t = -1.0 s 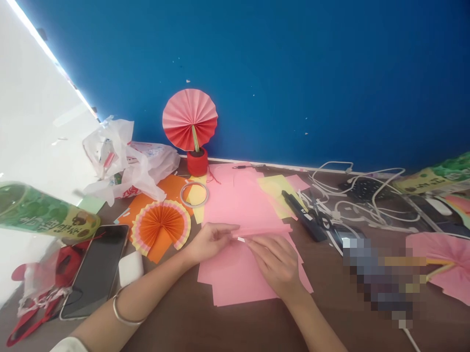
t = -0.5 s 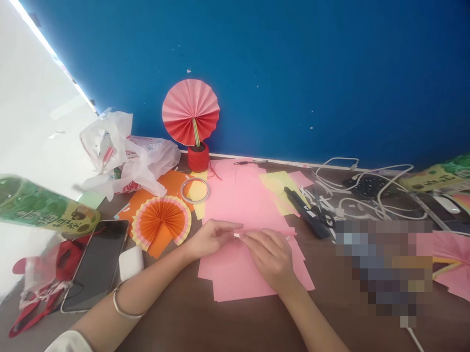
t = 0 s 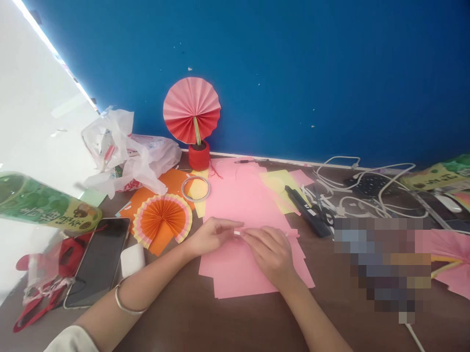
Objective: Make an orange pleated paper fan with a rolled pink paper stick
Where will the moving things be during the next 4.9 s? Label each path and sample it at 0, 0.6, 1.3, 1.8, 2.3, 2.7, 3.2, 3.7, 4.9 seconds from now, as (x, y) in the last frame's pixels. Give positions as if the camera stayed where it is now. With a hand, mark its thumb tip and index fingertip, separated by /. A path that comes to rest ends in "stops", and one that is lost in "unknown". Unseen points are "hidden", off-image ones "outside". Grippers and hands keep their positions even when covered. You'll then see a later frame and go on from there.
folded pink paper strip: (260, 232) (257, 232) (253, 225) (253, 223) (249, 223) (250, 223) (251, 225) (251, 225) (232, 210)
white double-sided tape strip: (238, 233) (238, 234) (241, 229) (243, 227) hidden hidden hidden hidden (226, 232)
left hand: (239, 231)/(247, 224) (237, 232)/(245, 226) (236, 229)/(240, 222) (234, 228)/(238, 221) (242, 232)/(241, 226) (239, 229)/(239, 224) (239, 229)/(237, 222) (243, 232)/(241, 221) (227, 217)/(231, 210)
right hand: (252, 235)/(241, 236) (251, 236)/(241, 237) (254, 234)/(250, 233) (255, 229)/(251, 230) (250, 228)/(248, 231) (250, 230)/(248, 233) (249, 229)/(248, 232) (250, 230)/(249, 233) (229, 238)/(227, 244)

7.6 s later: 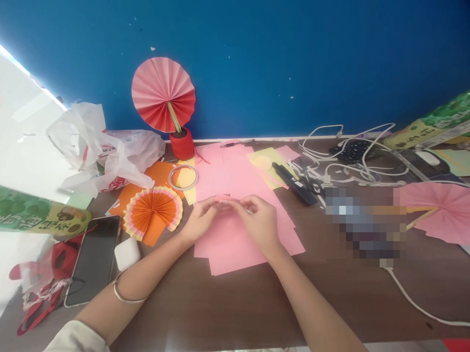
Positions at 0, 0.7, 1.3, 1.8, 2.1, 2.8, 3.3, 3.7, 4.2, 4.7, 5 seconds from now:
folded pink paper strip: (228, 200) (228, 201) (230, 199) (228, 199) (224, 198) (224, 197) (219, 195) (214, 194) (213, 198) (212, 196) (214, 199)
white double-sided tape strip: (227, 201) (227, 202) (228, 200) (226, 199) (222, 198) (226, 198) (222, 197) (218, 196) (217, 198) (222, 197) (223, 200)
left hand: (224, 204)/(234, 199) (222, 198)/(234, 200) (219, 196)/(230, 197) (217, 194)/(228, 197) (227, 205)/(227, 200) (216, 193)/(217, 192) (209, 186)/(222, 187) (223, 199)/(228, 193) (223, 198)/(223, 194) (220, 196)/(219, 190) (225, 201)/(223, 194)
right hand: (232, 201)/(241, 211) (231, 203)/(240, 211) (240, 201)/(242, 203) (238, 199)/(239, 203) (233, 200)/(235, 205) (242, 199)/(242, 201) (238, 200)/(237, 201) (234, 201)/(233, 204) (234, 203)/(231, 201) (239, 201)/(246, 194) (230, 202)/(236, 202)

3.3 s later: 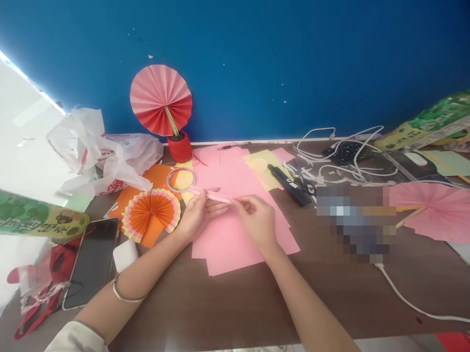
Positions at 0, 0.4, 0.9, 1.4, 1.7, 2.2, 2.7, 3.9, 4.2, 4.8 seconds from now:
folded pink paper strip: (216, 197) (211, 196) (209, 200) (209, 197) (211, 200) (215, 200) (226, 200) (229, 191) (238, 207) (233, 207)
white double-sided tape strip: (219, 198) (214, 197) (214, 199) (219, 198) (220, 201) (224, 203) (226, 201) (230, 189) (234, 191) (241, 195)
left hand: (206, 187)/(219, 189) (220, 200)/(224, 194) (220, 199)/(220, 196) (217, 198)/(216, 191) (222, 202)/(219, 196) (215, 197)/(219, 193) (206, 189)/(217, 190) (213, 196)/(210, 194) (225, 210)/(227, 207) (226, 216)/(222, 200)
right hand: (234, 201)/(234, 202) (230, 202)/(229, 205) (230, 204)/(228, 202) (234, 202)/(242, 196) (226, 203)/(232, 203) (234, 200)/(230, 201) (247, 198)/(245, 200) (258, 192)/(261, 183) (233, 210)/(227, 206) (237, 213)/(227, 212)

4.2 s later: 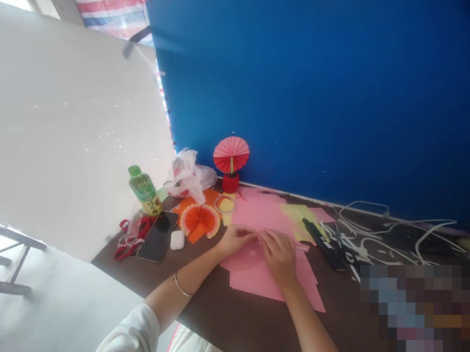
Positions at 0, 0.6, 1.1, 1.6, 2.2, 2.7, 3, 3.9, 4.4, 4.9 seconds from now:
folded pink paper strip: (268, 238) (263, 237) (265, 236) (261, 234) (261, 235) (262, 235) (262, 236) (259, 226) (259, 226) (262, 234)
white double-sided tape strip: (267, 225) (273, 230) (278, 235) (278, 237) (277, 233) (278, 234) (278, 234) (313, 238) (345, 246) hidden
left hand: (257, 235)/(258, 235) (256, 242)/(255, 229) (256, 241)/(255, 230) (257, 239)/(253, 230) (256, 243)/(254, 234) (257, 241)/(252, 230) (256, 242)/(253, 231) (247, 228)/(242, 223) (244, 225)/(240, 223) (250, 232)/(247, 228)
right hand: (263, 239)/(259, 234) (266, 242)/(257, 239) (266, 243)/(257, 239) (266, 243)/(256, 239) (264, 245)/(256, 242) (266, 243)/(256, 238) (265, 243)/(256, 241) (337, 246)/(333, 240) (348, 250)/(343, 245) (285, 241)/(281, 230)

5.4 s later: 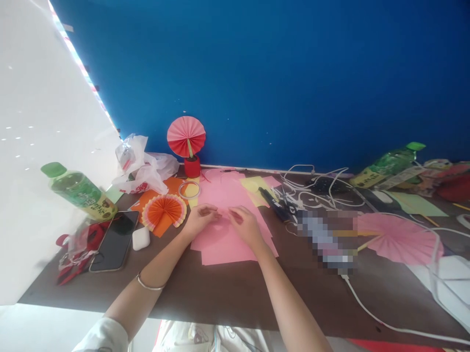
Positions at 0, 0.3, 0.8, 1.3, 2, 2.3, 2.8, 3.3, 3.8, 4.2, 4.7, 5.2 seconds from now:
folded pink paper strip: (226, 212) (224, 212) (223, 211) (223, 214) (222, 213) (222, 213) (223, 213) (221, 214) (222, 214) (223, 221) (227, 229) (226, 231)
left hand: (218, 214)/(216, 210) (218, 213)/(216, 210) (216, 210)/(214, 207) (222, 215)/(217, 213) (221, 215)/(217, 214) (220, 215)/(216, 214) (219, 211)/(217, 214) (217, 209)/(215, 213) (218, 210)/(218, 213) (215, 205)/(214, 209) stops
right hand: (230, 214)/(226, 210) (230, 215)/(223, 212) (226, 216)/(221, 212) (224, 213)/(221, 212) (225, 215)/(221, 214) (225, 215)/(220, 214) (225, 216)/(221, 215) (224, 217)/(218, 218) (223, 220)/(217, 217) (222, 216)/(216, 214) (221, 218)/(216, 219) (217, 220)/(216, 227)

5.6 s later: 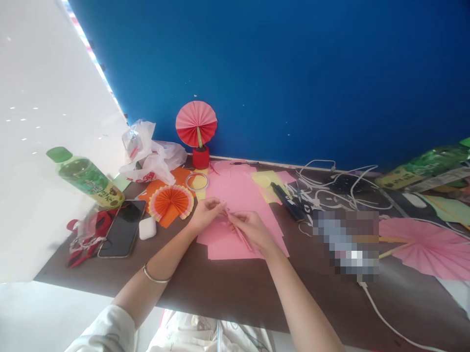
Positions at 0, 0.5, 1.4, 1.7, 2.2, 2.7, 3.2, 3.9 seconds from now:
folded pink paper strip: (236, 227) (236, 227) (228, 211) (231, 209) (230, 209) (229, 210) (229, 212) (228, 206)
left hand: (226, 202)/(225, 207) (228, 204)/(224, 207) (220, 198)/(218, 204) (229, 206)/(227, 205) (228, 210)/(227, 207) (228, 210)/(227, 209) (226, 203)/(224, 208) (232, 212)/(229, 202)
right hand: (228, 214)/(226, 222) (228, 213)/(225, 223) (232, 216)/(229, 212) (236, 214)/(232, 211) (236, 213)/(228, 209) stops

